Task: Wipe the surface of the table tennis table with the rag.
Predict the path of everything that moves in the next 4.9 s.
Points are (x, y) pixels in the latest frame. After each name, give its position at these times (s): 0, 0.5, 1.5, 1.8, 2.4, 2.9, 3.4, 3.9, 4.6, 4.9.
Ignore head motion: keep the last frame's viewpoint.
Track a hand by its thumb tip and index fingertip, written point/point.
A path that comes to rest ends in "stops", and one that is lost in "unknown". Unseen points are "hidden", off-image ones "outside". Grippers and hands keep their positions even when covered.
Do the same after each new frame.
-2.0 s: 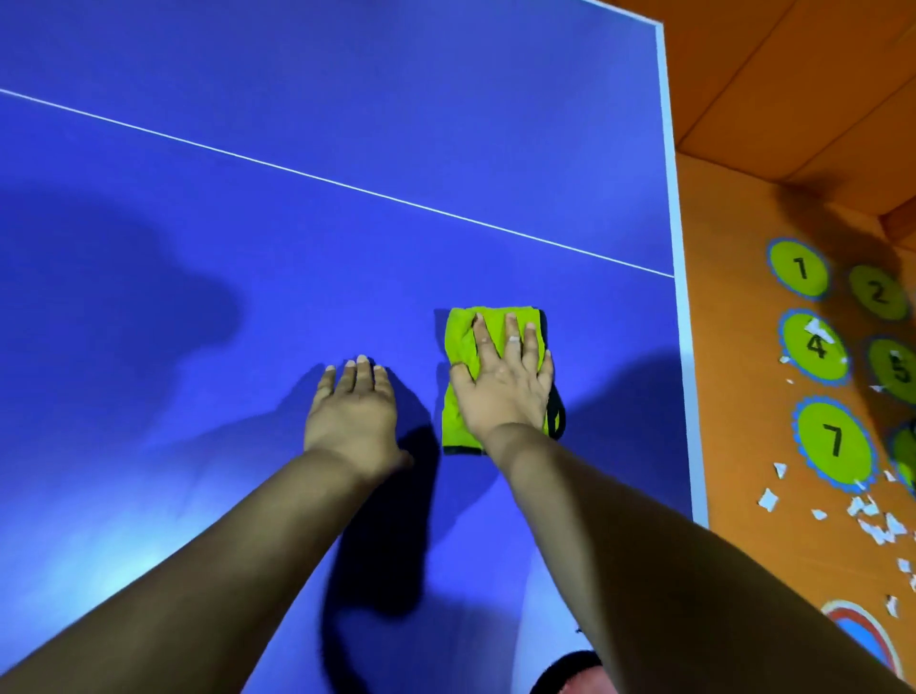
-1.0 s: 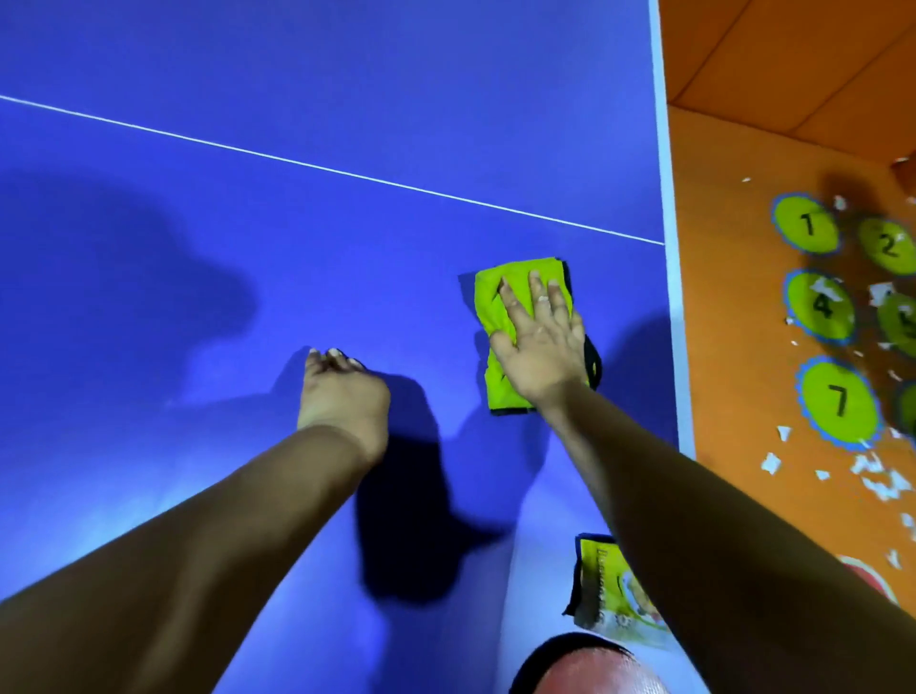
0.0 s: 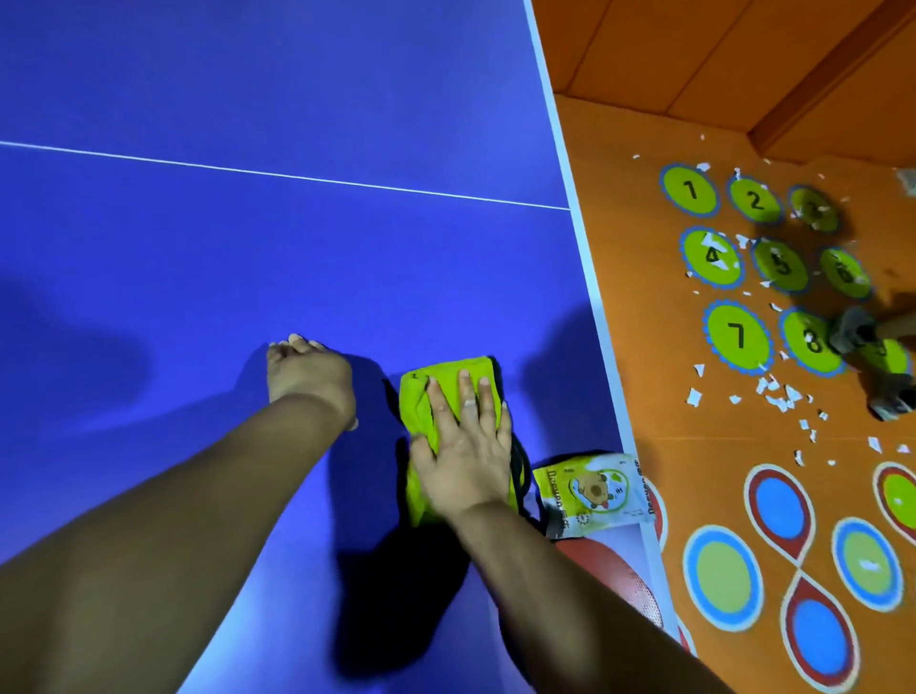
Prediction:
lime green rag with black trim: (457, 441) (500, 268) (541, 370) (545, 385) (555, 251) (571, 297) (575, 385) (562, 365) (279, 362) (418, 315)
left hand: (351, 422)/(308, 340) (337, 402)/(309, 332) (355, 416)/(322, 325) (433, 402)/(404, 319) (426, 397)/(401, 321) (429, 405)/(396, 341) (432, 404)/(398, 336) (417, 394)/(399, 334) (138, 389)/(115, 353) (269, 354)/(247, 318)
right hand: (420, 438)/(434, 380) (468, 271)/(466, 228) (499, 386)/(501, 324) (513, 390)/(512, 332) (525, 252)/(534, 213) (545, 299)/(550, 255) (533, 383)/(556, 333) (528, 347)/(546, 314) (239, 371)/(230, 316) (391, 312)/(387, 267)

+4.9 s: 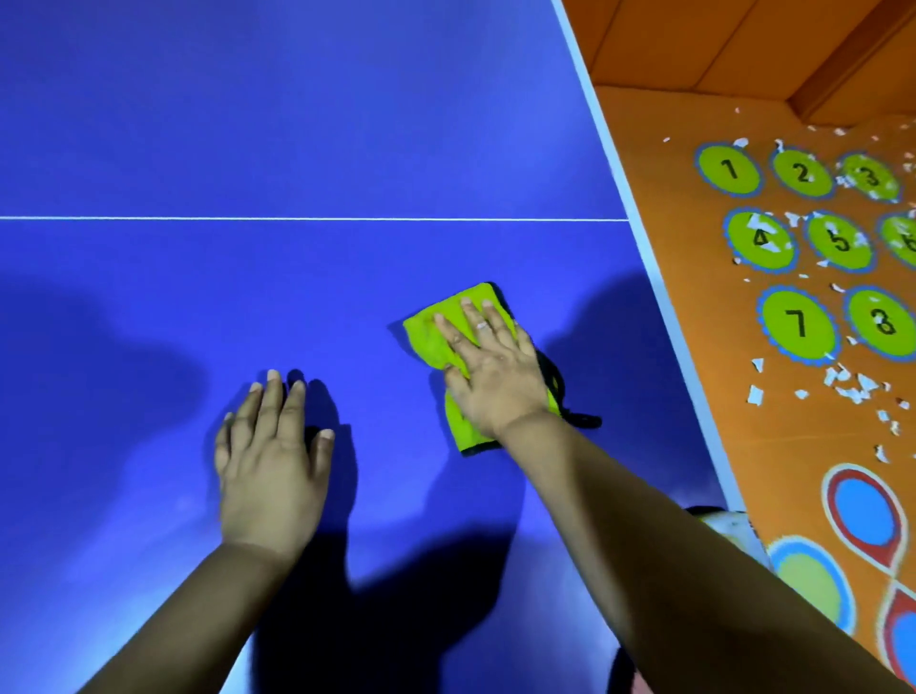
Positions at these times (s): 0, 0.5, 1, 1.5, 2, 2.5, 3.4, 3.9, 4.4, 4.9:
lime green rag with black trim: (479, 366) (602, 329) (391, 303) (586, 289) (614, 250) (385, 260) (157, 464) (484, 359) (654, 388) (501, 407)
left hand: (324, 434)/(295, 390) (366, 383)/(340, 346) (349, 378)/(335, 345) (359, 377)/(337, 346) (361, 380)/(336, 345) (218, 394)/(215, 347) (40, 504)/(42, 454) (316, 494)/(312, 446) (382, 505)/(365, 462) (257, 553)/(246, 495)
right hand: (451, 367)/(440, 314) (569, 306)/(596, 272) (352, 299)/(348, 250) (558, 288)/(564, 249) (588, 240)/(613, 216) (349, 250)/(365, 208) (111, 486)/(107, 417) (456, 357)/(455, 311) (628, 384)/(634, 335) (453, 395)/(474, 348)

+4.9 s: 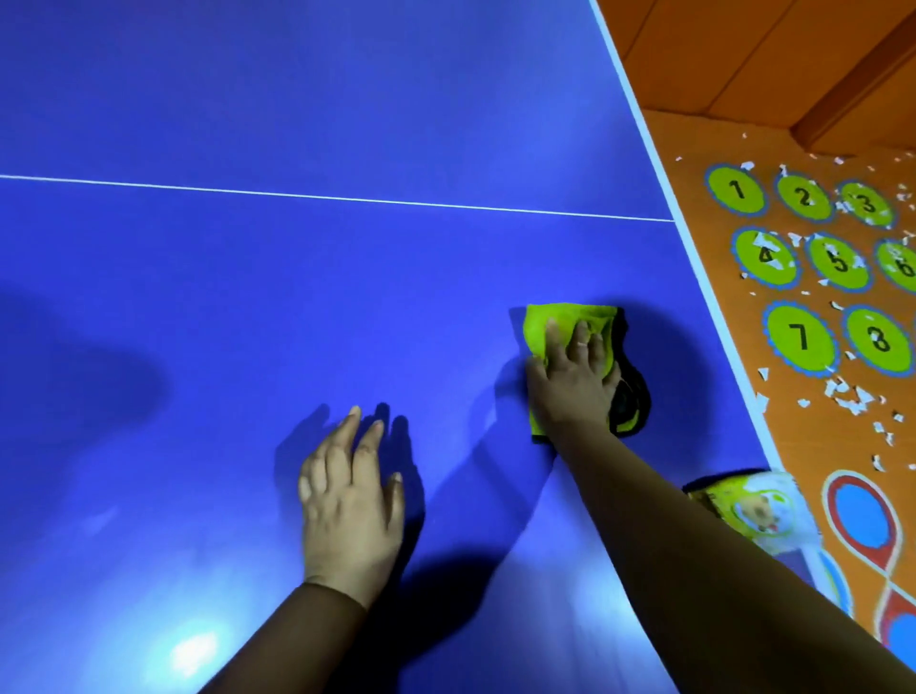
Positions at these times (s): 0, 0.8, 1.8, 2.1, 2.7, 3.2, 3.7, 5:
lime green rag with black trim: (577, 371) (300, 618) (631, 518) (609, 598) outside outside (499, 618) outside
left hand: (393, 472)/(372, 428) outside/(124, 634) outside/(380, 612) outside/(275, 641) outside outside outside/(135, 668) outside
right hand: (535, 359)/(552, 320) outside/(246, 606) (601, 505)/(622, 449) (565, 575)/(598, 515) outside outside/(363, 652) (466, 568)/(492, 517) outside/(606, 672)

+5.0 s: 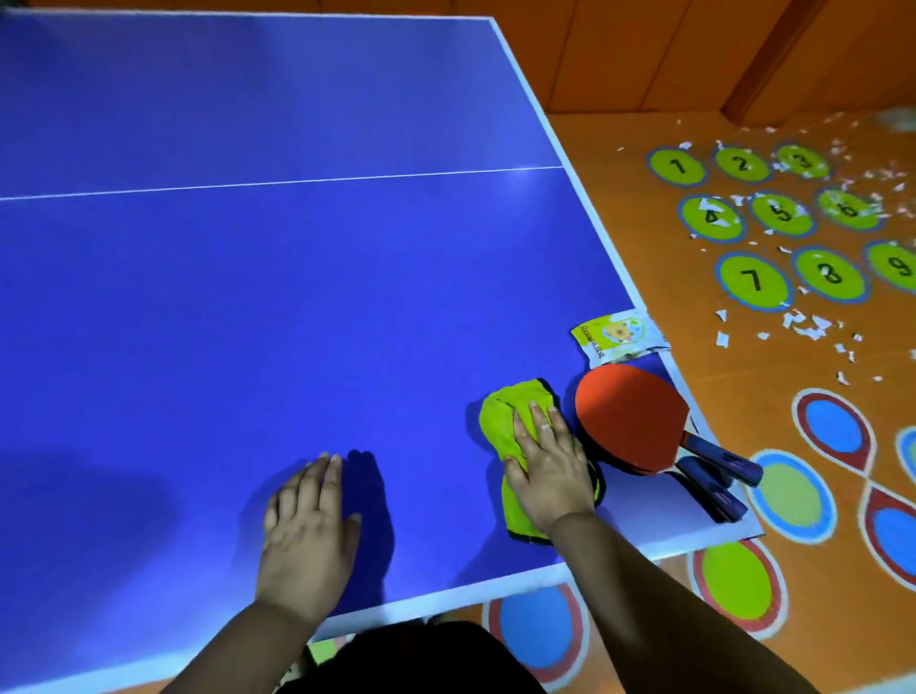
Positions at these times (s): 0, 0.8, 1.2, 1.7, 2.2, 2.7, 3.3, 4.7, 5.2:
lime green rag with black trim: (534, 458) (288, 533) (288, 590) (592, 536) (506, 559) (95, 634) (234, 567) outside (345, 451)
left hand: (350, 513)/(327, 471) (48, 666)/(45, 618) (139, 635)/(137, 580) (362, 574)/(348, 535) (181, 633)/(159, 578) outside outside outside outside/(6, 432)
right hand: (505, 464)/(509, 430) (225, 560)/(248, 489) (266, 657)/(244, 599) (576, 560)/(564, 506) (482, 557)/(492, 491) (42, 655)/(72, 563) (202, 555)/(248, 496) outside (326, 418)/(370, 406)

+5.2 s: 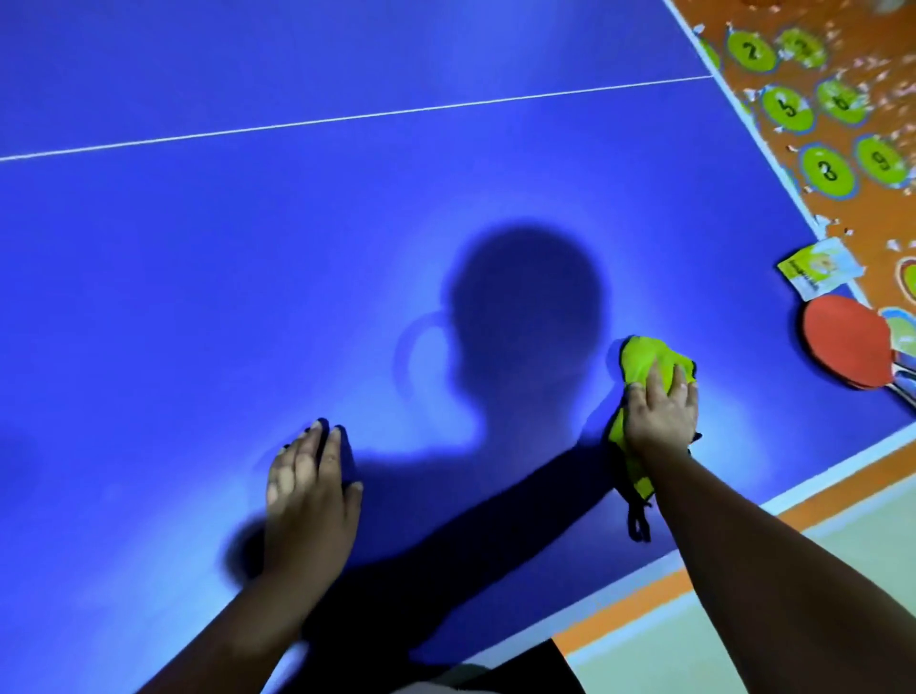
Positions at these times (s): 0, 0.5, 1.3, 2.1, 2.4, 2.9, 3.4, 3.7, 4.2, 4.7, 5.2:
lime green rag with black trim: (654, 409) (403, 436) (448, 351) (353, 323) (302, 290) (509, 241) (215, 233) (291, 200) (476, 164) (250, 151) (223, 163)
left hand: (351, 483)/(327, 440) (216, 502)/(180, 467) (256, 421)/(223, 394) (212, 321)/(194, 303) (204, 323)/(192, 302) (207, 320)/(189, 298) (201, 319)/(189, 300) (204, 321)/(191, 302) (204, 318)/(188, 300) (202, 320)/(194, 300) (5, 323)/(15, 289)
right hand: (636, 381)/(652, 363) (367, 466)/(371, 422) (427, 355)/(422, 332) (318, 341)/(321, 308) (278, 298)/(271, 276) (490, 229)/(500, 206) (186, 241)/(170, 209) (269, 203)/(266, 190) (456, 146)/(470, 126) (215, 153)/(218, 118) (179, 148)/(185, 123)

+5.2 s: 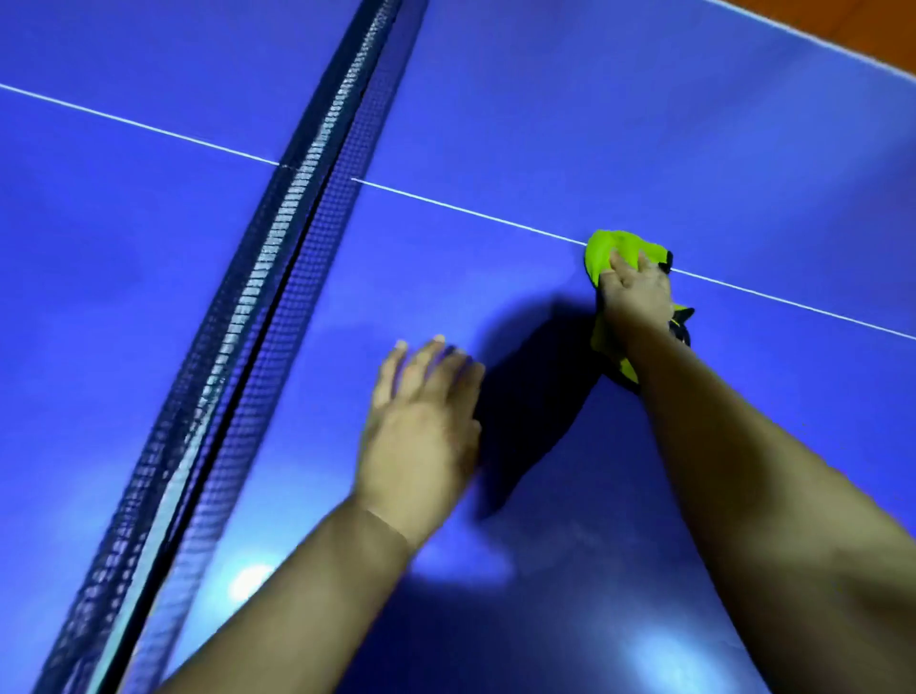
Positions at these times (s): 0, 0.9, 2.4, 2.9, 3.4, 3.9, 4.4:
lime green rag with black trim: (633, 301) (380, 297) (484, 437) (575, 566) outside outside outside
left hand: (469, 420)/(470, 374) (188, 473)/(189, 405) outside/(132, 624) outside outside outside outside
right hand: (607, 273)/(614, 249) (352, 302)/(342, 275) (456, 447)/(454, 394) (550, 555)/(565, 496) outside outside outside

